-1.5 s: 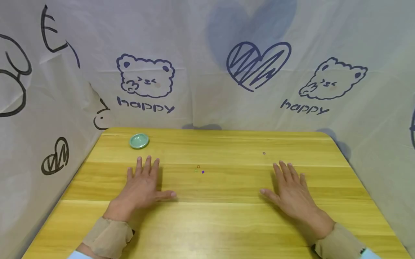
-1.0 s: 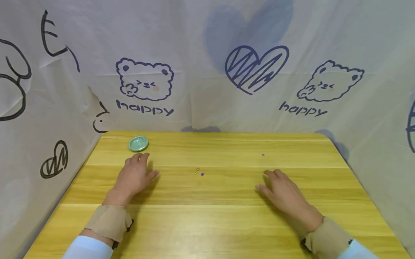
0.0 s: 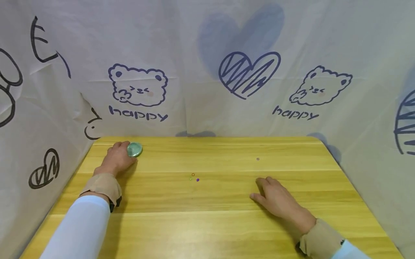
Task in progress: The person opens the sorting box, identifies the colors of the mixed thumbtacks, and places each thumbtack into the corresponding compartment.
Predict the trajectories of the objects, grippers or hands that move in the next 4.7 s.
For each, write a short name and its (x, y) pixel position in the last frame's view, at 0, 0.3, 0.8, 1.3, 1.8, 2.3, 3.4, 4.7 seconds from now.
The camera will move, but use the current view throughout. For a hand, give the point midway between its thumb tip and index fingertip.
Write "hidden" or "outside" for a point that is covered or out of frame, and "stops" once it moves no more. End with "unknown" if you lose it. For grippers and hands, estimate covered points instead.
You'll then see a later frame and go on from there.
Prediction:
round green sorting box with clear lid: (134, 150) (134, 150) (135, 152) (138, 157) (147, 164) (151, 168) (180, 192) (222, 202)
left hand: (135, 149) (138, 150) (137, 151) (141, 156) (144, 164) (149, 169) (178, 189) (217, 198)
right hand: (250, 184) (250, 184) (250, 184) (250, 184) (250, 184) (250, 184) (250, 184) (240, 189)

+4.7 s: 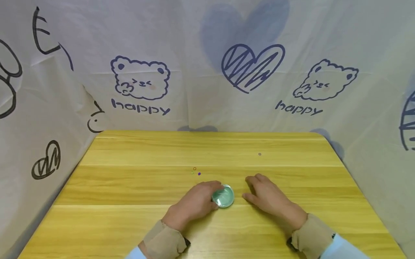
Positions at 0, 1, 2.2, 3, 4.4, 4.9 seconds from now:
right hand: (242, 184) (224, 193) (222, 193) (223, 192) (223, 192) (226, 181)

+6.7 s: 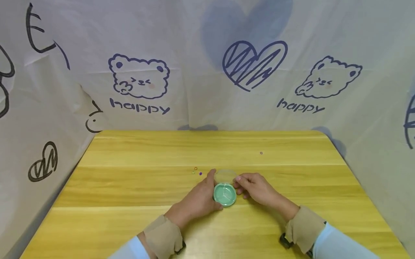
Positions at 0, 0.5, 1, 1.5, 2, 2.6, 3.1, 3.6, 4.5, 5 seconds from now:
purple thumbtack: (261, 153) (261, 153) (261, 153) hidden hidden hidden hidden (257, 153) (255, 158) (254, 160)
right hand: (232, 178) (245, 166) (262, 145) (258, 150) (259, 151) (259, 152) (260, 152) (254, 151) (252, 156) (251, 159)

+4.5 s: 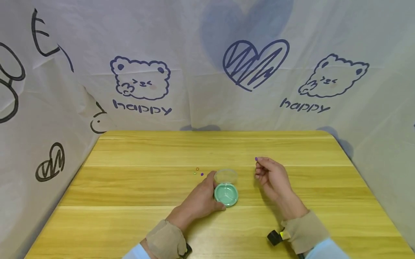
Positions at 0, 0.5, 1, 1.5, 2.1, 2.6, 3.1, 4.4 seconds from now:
purple thumbtack: (256, 159) (255, 161) (254, 163) (252, 164) (251, 164) (251, 164) (252, 164) (230, 177)

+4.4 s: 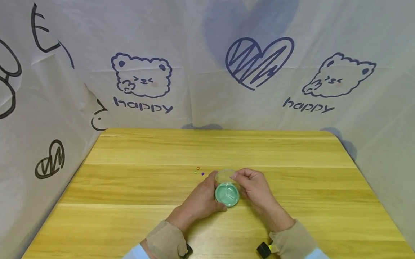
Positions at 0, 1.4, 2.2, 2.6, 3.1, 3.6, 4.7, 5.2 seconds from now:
purple thumbtack: (231, 177) hidden hidden (224, 192) stops
left hand: (222, 187) (221, 186) (221, 185) (220, 186) (221, 187) (221, 187) (202, 182) (201, 168)
right hand: (230, 175) (222, 188) (222, 187) (227, 185) (235, 186) (229, 193) stops

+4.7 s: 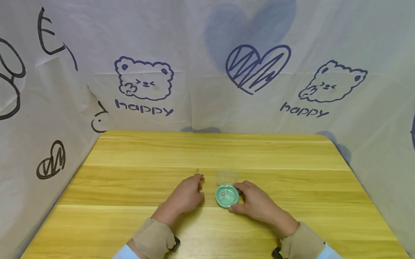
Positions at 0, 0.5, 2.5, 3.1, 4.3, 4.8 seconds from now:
left hand: (202, 183) (200, 170) (193, 174) (195, 174) (194, 174) (201, 171)

